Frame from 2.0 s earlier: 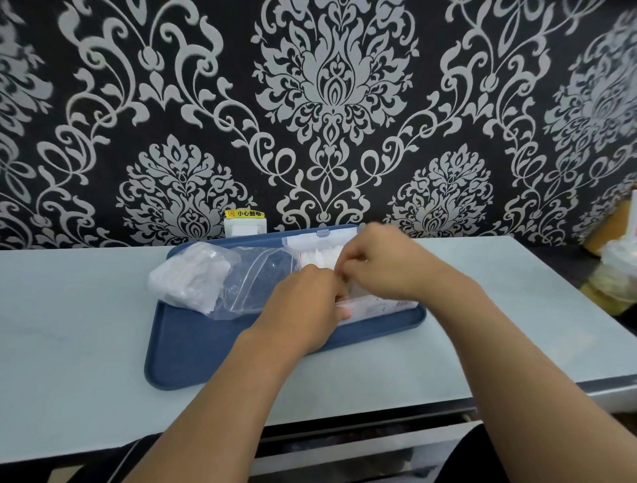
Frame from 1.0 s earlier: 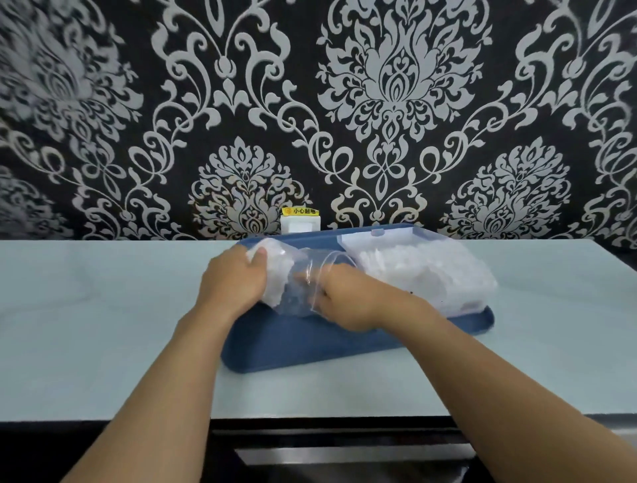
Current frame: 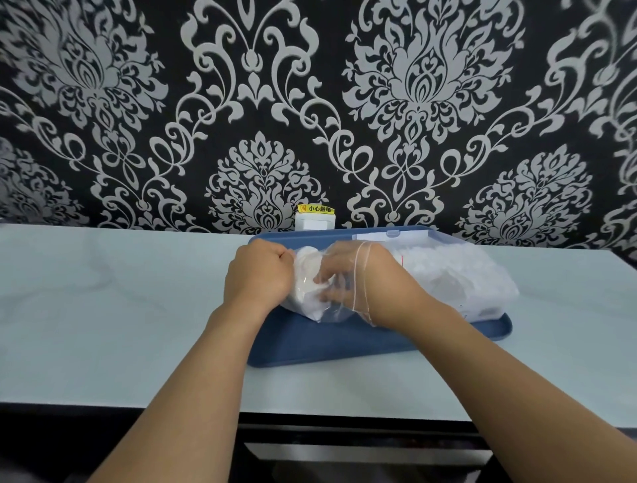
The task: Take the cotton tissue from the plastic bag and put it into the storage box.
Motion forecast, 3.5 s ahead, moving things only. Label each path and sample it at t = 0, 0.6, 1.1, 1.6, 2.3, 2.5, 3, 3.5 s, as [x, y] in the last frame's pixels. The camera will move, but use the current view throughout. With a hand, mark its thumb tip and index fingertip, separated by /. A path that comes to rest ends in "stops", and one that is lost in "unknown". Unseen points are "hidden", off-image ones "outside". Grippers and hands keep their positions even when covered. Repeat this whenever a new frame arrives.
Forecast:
stack of white cotton tissues: [311, 282] [320, 285] [374, 260] [415, 222] [448, 242] [505, 232] [422, 267] hidden
left hand: [285, 248]/[277, 276] [309, 249]/[298, 271] [296, 245]/[284, 271] [432, 208]/[407, 183] [453, 293]/[422, 233] [420, 294]/[406, 242] [436, 278]/[419, 261] [425, 312]/[408, 311]
right hand: [320, 292]/[316, 280] [318, 315]/[321, 291] [375, 261]/[377, 251] [428, 217]/[394, 205] [429, 230]/[423, 227] [482, 208]/[478, 222] [414, 285]/[448, 282] [410, 297]/[445, 278]

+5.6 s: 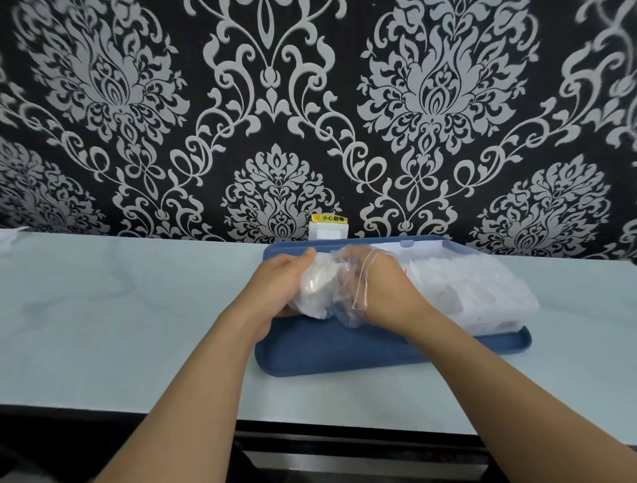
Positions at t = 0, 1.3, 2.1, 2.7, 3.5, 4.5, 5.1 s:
clear plastic zip bag: [335, 286] [348, 284] [350, 281] [342, 274] [328, 276] [320, 279] [320, 279]
stack of white cotton tissues: hidden [335, 287] [340, 290] [348, 287] [397, 271] [403, 252] [398, 253]
left hand: [315, 247]/[317, 264] [322, 304]/[331, 264] [317, 293]/[336, 257] [316, 281]/[322, 254] [306, 267]/[284, 230] [382, 210]/[403, 229] [367, 212]/[401, 232]
right hand: [343, 277]/[337, 268] [353, 287]/[336, 277] [343, 294]/[317, 266] [354, 293]/[349, 267] [392, 290]/[401, 261] [422, 244]/[406, 244] [422, 244]/[412, 255]

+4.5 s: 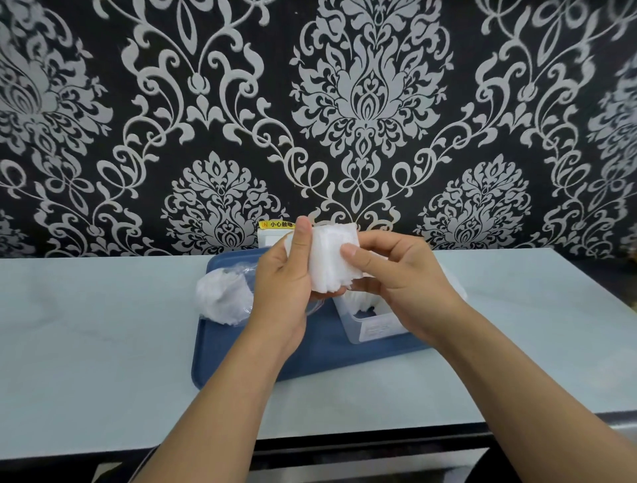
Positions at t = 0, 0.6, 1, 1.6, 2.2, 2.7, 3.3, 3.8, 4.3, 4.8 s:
stack of white cotton tissues: [331, 257] [329, 257] [335, 259] [352, 268] [371, 266] [374, 271] [382, 270] [363, 285] hidden hidden
left hand: [304, 217]/[331, 233] [295, 219]/[334, 236] [318, 220]/[346, 241] [339, 221]/[358, 239] [393, 254]/[375, 231] [399, 296]/[366, 234] [361, 301]/[353, 265] [349, 303]/[353, 273] [354, 294]/[365, 296] [342, 298]/[351, 306]
right hand: [347, 247]/[336, 249] [351, 248]/[343, 259] [349, 240]/[354, 281] [385, 211]/[376, 200] [371, 230]/[358, 224] [369, 272]/[363, 260] [368, 264]/[373, 267] [366, 304]/[383, 295] [381, 292]/[384, 277] [360, 301]/[378, 318]

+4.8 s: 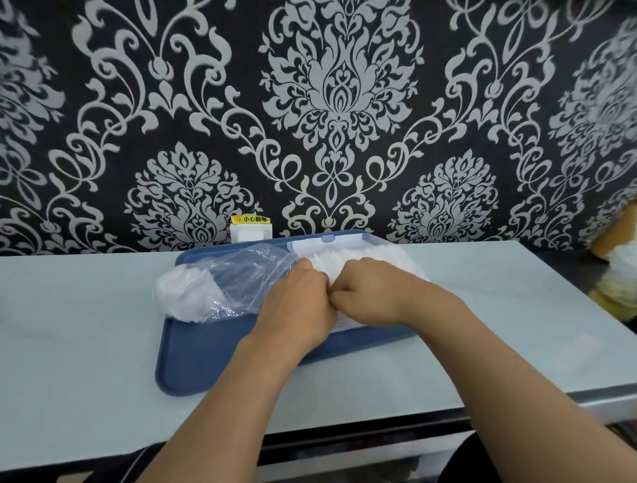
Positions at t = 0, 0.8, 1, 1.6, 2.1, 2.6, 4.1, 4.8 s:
clear plastic zip bag: [229, 285] [223, 280] [224, 288] [242, 291] [230, 286] [239, 302] [216, 296] [216, 296]
stack of white cotton tissues: [188, 293] [185, 294] [193, 300] [203, 299] [229, 293] [311, 235] [337, 286] [333, 278]
left hand: [315, 292]/[324, 300] [176, 261]/[171, 286] [176, 271]/[185, 289] [196, 263]/[209, 265] [158, 272]/[184, 267] [185, 232]/[161, 224] [310, 280]/[312, 265] [332, 299]/[329, 276]
right hand: [332, 294]/[350, 311] [265, 288]/[247, 292] [244, 292]/[231, 295] [223, 295]/[213, 270] [234, 300]/[250, 272] [325, 234]/[313, 216] [322, 278]/[344, 278] [328, 291]/[346, 283]

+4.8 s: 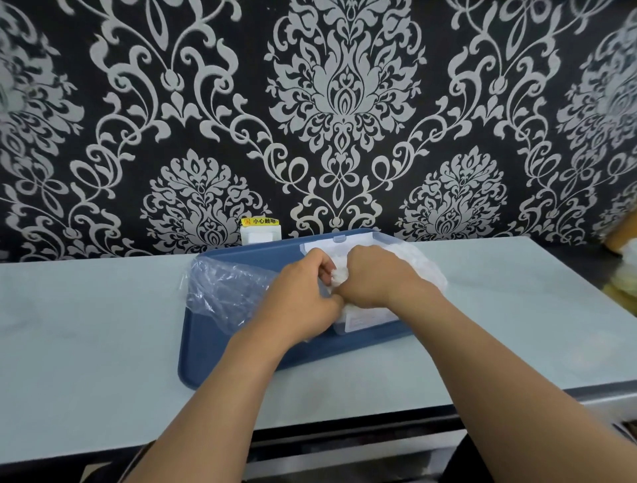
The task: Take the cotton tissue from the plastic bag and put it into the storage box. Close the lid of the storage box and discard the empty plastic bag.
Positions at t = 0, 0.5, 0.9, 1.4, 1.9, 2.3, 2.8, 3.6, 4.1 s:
clear plastic zip bag: [234, 294] [234, 294] [234, 294] [234, 294] [234, 294] [234, 294] [234, 294] [234, 294] outside
clear storage box with hinged lid: [380, 289] [380, 289] [380, 289] [380, 289] [380, 289] [380, 289] [353, 287] [338, 284] [338, 284]
left hand: [341, 297]/[337, 275] [326, 289]/[335, 271] [324, 282]/[325, 264] [334, 258]/[321, 223] [361, 259]/[344, 238] [296, 238]/[296, 233] [285, 233]/[315, 237] [321, 254]/[306, 208] outside
right hand: [336, 289]/[354, 282] [341, 296]/[363, 292] [321, 275]/[314, 262] [365, 217]/[372, 204] [351, 265]/[364, 236] [402, 244]/[400, 257] [412, 231]/[390, 241] [339, 251]/[337, 241] [35, 333]/[44, 278]

